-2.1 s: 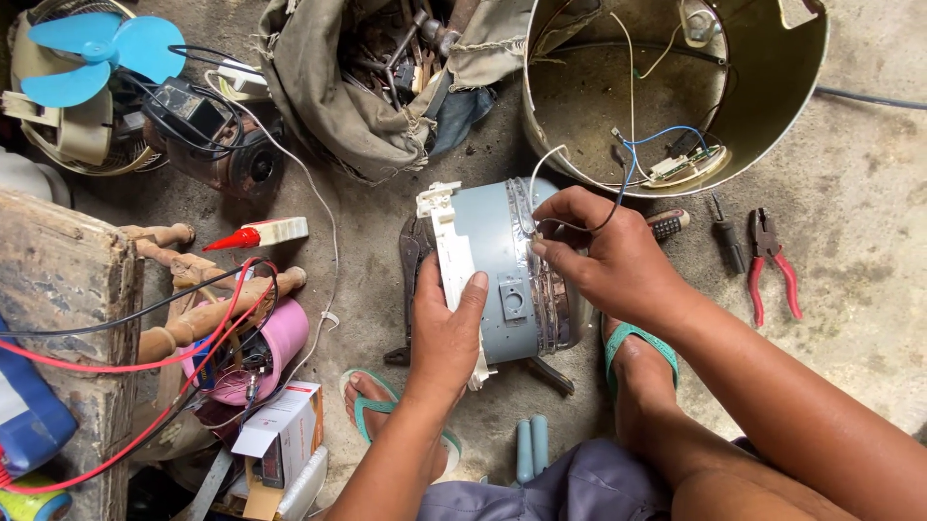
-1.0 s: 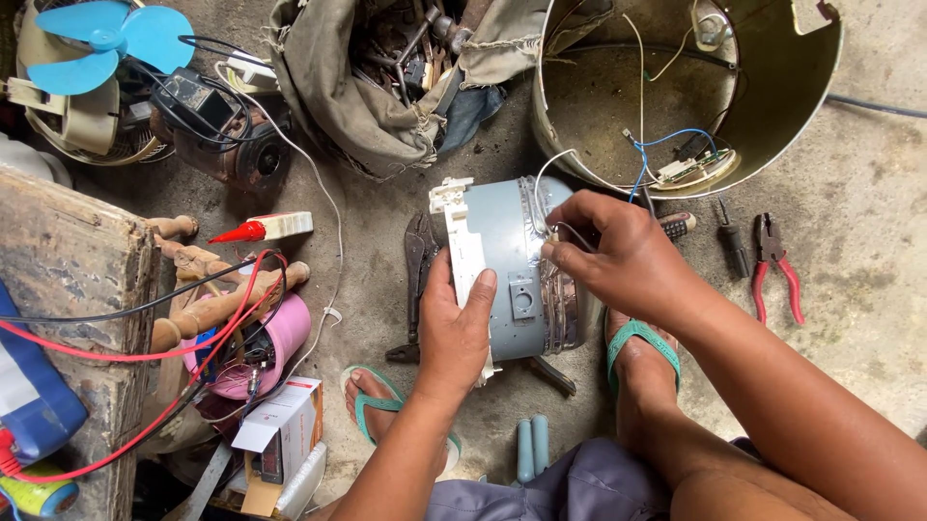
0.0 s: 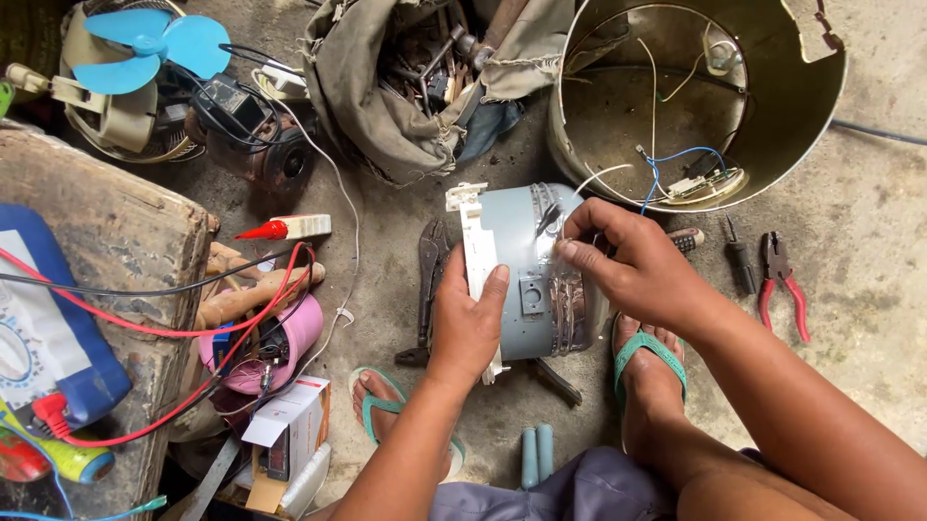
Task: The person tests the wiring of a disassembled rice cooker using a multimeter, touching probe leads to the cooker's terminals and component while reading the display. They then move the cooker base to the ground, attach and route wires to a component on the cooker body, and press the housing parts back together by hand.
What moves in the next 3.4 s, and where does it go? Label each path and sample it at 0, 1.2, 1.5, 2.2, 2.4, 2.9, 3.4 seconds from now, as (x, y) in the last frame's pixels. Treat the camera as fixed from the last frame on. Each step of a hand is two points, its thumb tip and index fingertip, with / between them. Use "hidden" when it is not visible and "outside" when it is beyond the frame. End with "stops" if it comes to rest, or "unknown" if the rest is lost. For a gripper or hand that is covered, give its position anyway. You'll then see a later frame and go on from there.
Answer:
silver foil tape strip with yellow underside: (568, 297) (568, 312) (572, 328) (572, 331) (570, 330) (573, 317) (573, 312)
white wire with ring terminal: (588, 179) (612, 200) (660, 329) (644, 447) (644, 437) (626, 210) (581, 201)
thin black wire with connector: (549, 220) (545, 300) (542, 301) (535, 304) stops
left hand: (504, 267)/(493, 240) (547, 316)/(532, 213) (547, 320)/(529, 214) (537, 303)/(519, 204) (537, 303)/(519, 205) (539, 302)/(529, 219) (541, 299)/(540, 250)
right hand: (558, 255)/(565, 244) (579, 304)/(580, 291) (600, 357)/(584, 343) (606, 395)/(584, 366) (605, 396)/(594, 373) (601, 333)/(597, 310) (597, 307)/(598, 292)

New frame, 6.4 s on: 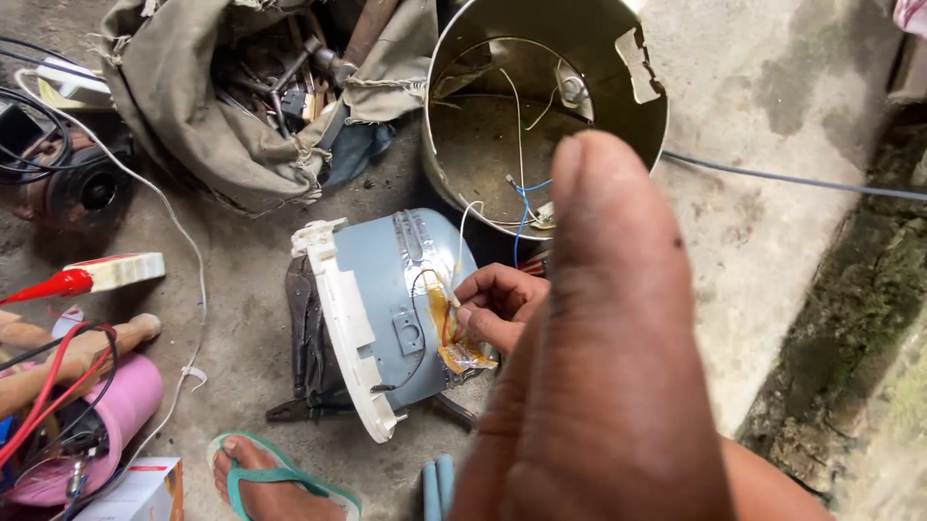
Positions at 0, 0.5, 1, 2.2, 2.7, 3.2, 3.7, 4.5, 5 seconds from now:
blue-gray rice cooker body with white rim: (394, 311) (373, 307) (391, 302) (420, 297) (431, 303) (438, 310) (441, 313) stops
white wire with ring terminal: (462, 232) (450, 207) (463, 225) (481, 223) (488, 229) (493, 229) (487, 231) (503, 234) (503, 239)
thin black wire with connector: (420, 340) (419, 332) (419, 324) (455, 250) (455, 277) (460, 275) (462, 280) (559, 250) (595, 281)
right hand: (471, 311)/(470, 294) (477, 278)/(477, 261) (464, 301)/(462, 287) (490, 315)/(486, 302) (494, 312)/(488, 306) (497, 314)/(490, 315) (496, 324)/(488, 318) (511, 324)/(509, 300) (516, 326)/(528, 314)

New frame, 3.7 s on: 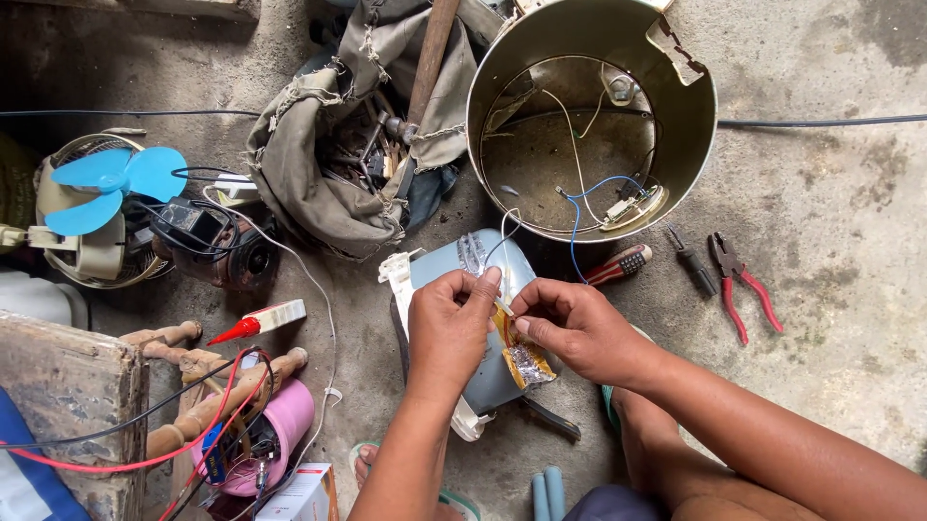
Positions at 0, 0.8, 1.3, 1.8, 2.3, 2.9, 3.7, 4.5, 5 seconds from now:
blue-gray rice cooker body with white rim: (469, 324) (474, 323) (475, 326) (473, 329) (475, 329) (476, 331) (480, 335) (484, 336) (479, 343)
white wire with ring terminal: (495, 246) (508, 246) (510, 250) (513, 248) (502, 217) (545, 286) (444, 261) (396, 285) (492, 289)
thin black wire with connector: (475, 294) (556, 252) (596, 273) (541, 245) (524, 247) (524, 250) (522, 254) (512, 242) (543, 258)
left hand: (496, 272)/(494, 304) (490, 300)/(497, 288) (497, 320)/(491, 271) (507, 315)/(509, 272) (503, 311)/(496, 306) (492, 314)/(484, 315) (473, 293)/(474, 286) (405, 288)/(415, 275) (489, 322)/(483, 297)
right hand: (520, 326)/(514, 321) (536, 323)/(530, 302) (542, 325)/(551, 312) (531, 313)/(524, 295) (528, 315)/(524, 306) (530, 316)/(524, 308) (514, 301)/(510, 279) (516, 322)/(517, 289) (534, 329)/(515, 295)

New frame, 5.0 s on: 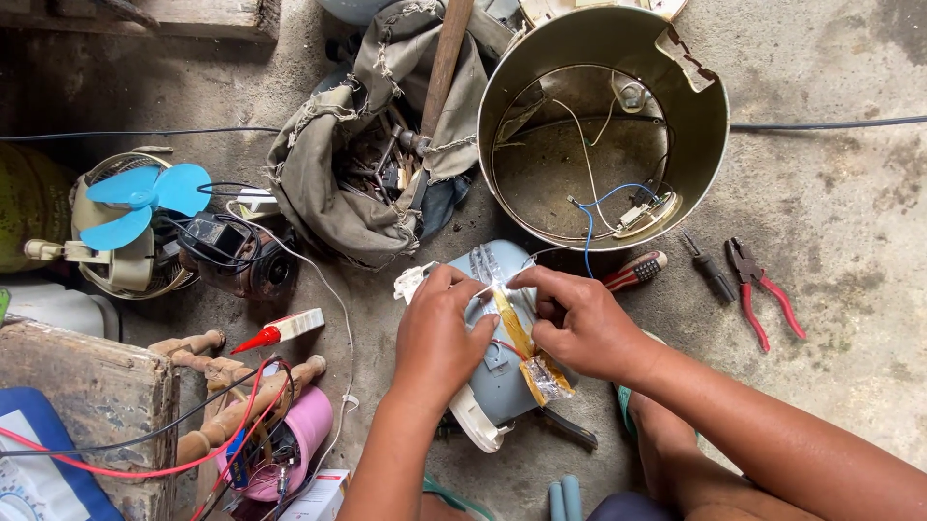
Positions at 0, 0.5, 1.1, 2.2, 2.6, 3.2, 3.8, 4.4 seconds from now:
white wire with ring terminal: (495, 285) (486, 292) (503, 299) (506, 287) (505, 300) (503, 301) stops
thin black wire with connector: (545, 252) (546, 252) (544, 252) (548, 252) (530, 247) (514, 237) stops
left hand: (493, 317)/(487, 293) (498, 320)/(486, 293) (503, 320)/(494, 310) stops
right hand: (539, 322)/(518, 290) (520, 329)/(519, 301) (523, 333)/(516, 299) (533, 333)/(519, 297) (535, 320)/(536, 307) (530, 322)/(521, 311) (518, 318)/(521, 305) (536, 315)/(524, 309)

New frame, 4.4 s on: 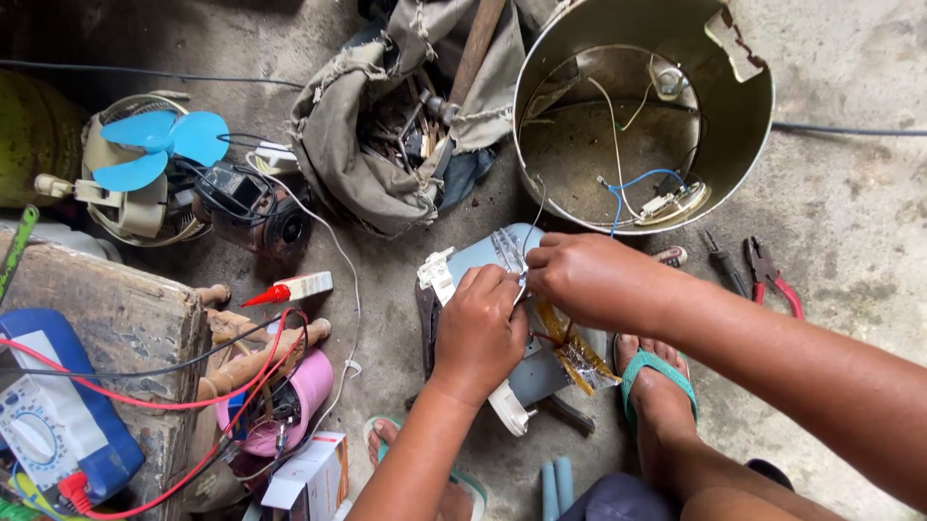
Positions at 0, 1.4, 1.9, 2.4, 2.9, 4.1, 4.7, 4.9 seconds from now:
white wire with ring terminal: (521, 285) (521, 278) (524, 270) (522, 250) (517, 250) (508, 259) (502, 255) (506, 246)
left hand: (516, 306)/(520, 287) (516, 302)/(515, 286) (513, 296)/(509, 281) (517, 279)/(505, 270) (516, 285)/(509, 271) (503, 290)/(504, 276) (501, 286)/(502, 270) (504, 288)/(501, 267)
right hand: (558, 299)/(546, 291) (554, 305)/(542, 283) (544, 288)/(539, 274) (544, 291)/(538, 273) (543, 291)/(529, 269) (543, 296)/(540, 272) (537, 273)/(530, 264) (540, 271)/(535, 259)

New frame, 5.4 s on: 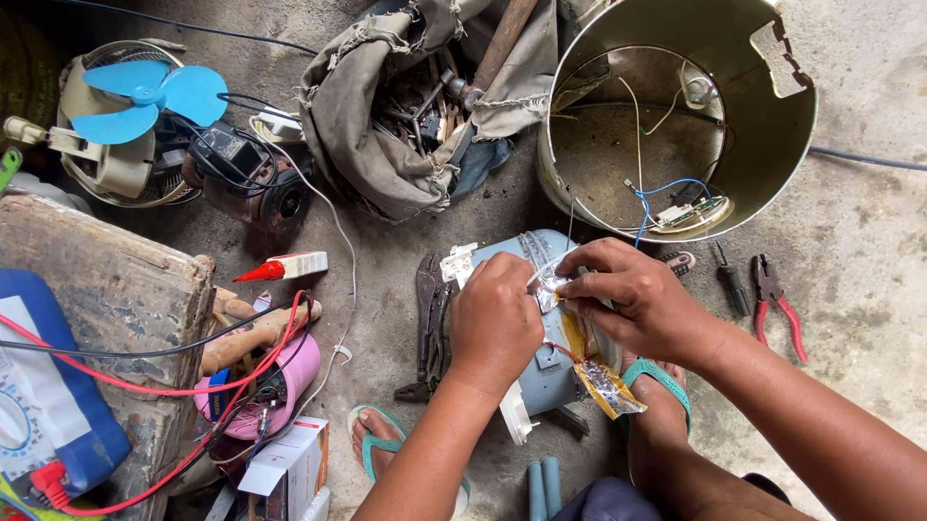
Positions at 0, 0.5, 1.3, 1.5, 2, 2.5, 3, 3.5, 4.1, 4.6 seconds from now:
blue-gray rice cooker body with white rim: (530, 327) (524, 326) (528, 324) (530, 325) (528, 327) (528, 327) (528, 327) (525, 325) (521, 324) (518, 308)
silver foil tape strip with yellow underside: (608, 388) (608, 388) (608, 388) (608, 388) (608, 388) (608, 388) (602, 405) (593, 365) (583, 364) (566, 312)
white wire with ring terminal: (547, 265) (542, 253) (534, 248) (536, 242) (531, 248) (543, 230) (551, 234) (547, 238) (539, 233) (523, 194)
thin black wire with connector: (571, 224) (568, 226) (584, 241) stops
left hand: (521, 293)/(531, 278) (516, 288)/(532, 222) (536, 289)/(536, 234) (544, 296)/(545, 243) (539, 296)/(542, 240) (536, 291)/(541, 240) (578, 316)/(555, 247) (581, 339)/(563, 244) (571, 331)/(553, 243) (529, 278)/(529, 212)
right hand: (576, 311)/(559, 293) (570, 315)/(545, 288) (589, 341)/(582, 285) (583, 343)/(581, 285) (580, 341)/(577, 286) (575, 324)/(577, 284) (611, 459)/(590, 369) (597, 365)/(591, 355) (587, 372)/(603, 341) (581, 324)/(591, 296)

